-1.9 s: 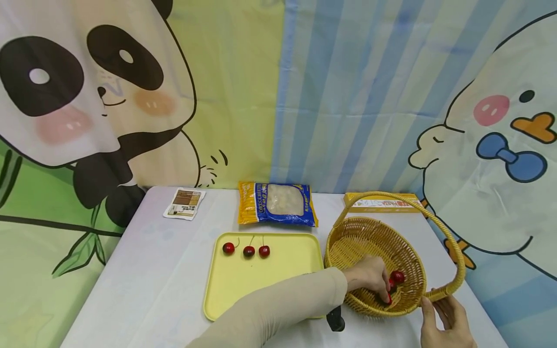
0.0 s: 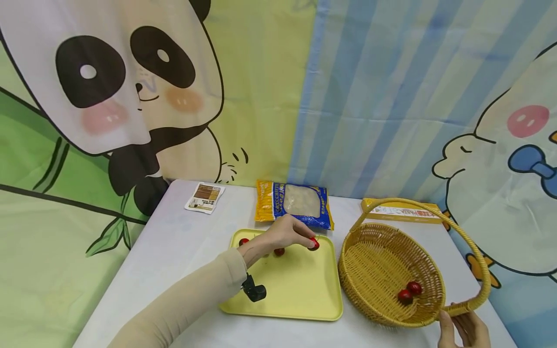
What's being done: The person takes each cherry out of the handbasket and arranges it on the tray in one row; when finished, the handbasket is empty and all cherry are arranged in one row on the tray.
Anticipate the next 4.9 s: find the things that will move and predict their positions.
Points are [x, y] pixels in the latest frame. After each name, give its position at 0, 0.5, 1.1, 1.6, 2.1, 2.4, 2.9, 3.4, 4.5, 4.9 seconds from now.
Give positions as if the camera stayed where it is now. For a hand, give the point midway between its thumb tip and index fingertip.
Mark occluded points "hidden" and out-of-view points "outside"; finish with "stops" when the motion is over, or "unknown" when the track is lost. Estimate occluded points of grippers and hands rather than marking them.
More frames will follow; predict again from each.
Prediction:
red cherry: [313, 245] [298, 246] [294, 249] stops
left hand: [314, 243] [298, 246] [294, 252] [301, 243] [327, 242] [347, 246] [382, 259] [398, 270] [410, 287] [410, 291]

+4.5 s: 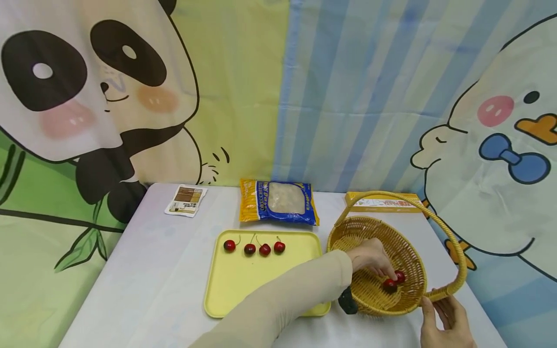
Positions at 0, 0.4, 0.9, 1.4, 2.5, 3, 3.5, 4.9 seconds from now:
red cherry: [390, 285] [389, 285] [389, 284] [386, 286] [371, 262] [357, 253] [339, 247] [294, 251]
left hand: [394, 278] [394, 281] [395, 285] [392, 283] [374, 263] [360, 253] [341, 247] [295, 252]

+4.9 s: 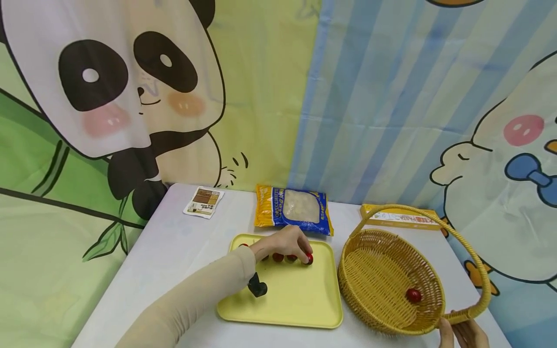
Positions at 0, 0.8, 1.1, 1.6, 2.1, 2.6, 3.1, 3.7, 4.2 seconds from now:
left hand: [308, 259] [310, 257] [337, 255] [378, 263] [406, 278] [408, 282] [413, 288] [416, 293] [418, 295]

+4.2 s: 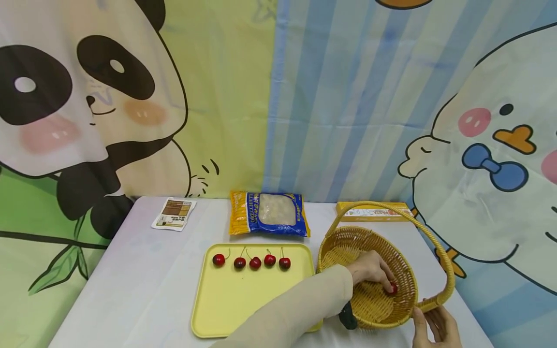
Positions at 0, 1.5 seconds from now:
red cherry: [391, 288] [372, 270]
left hand: [394, 287] [373, 272]

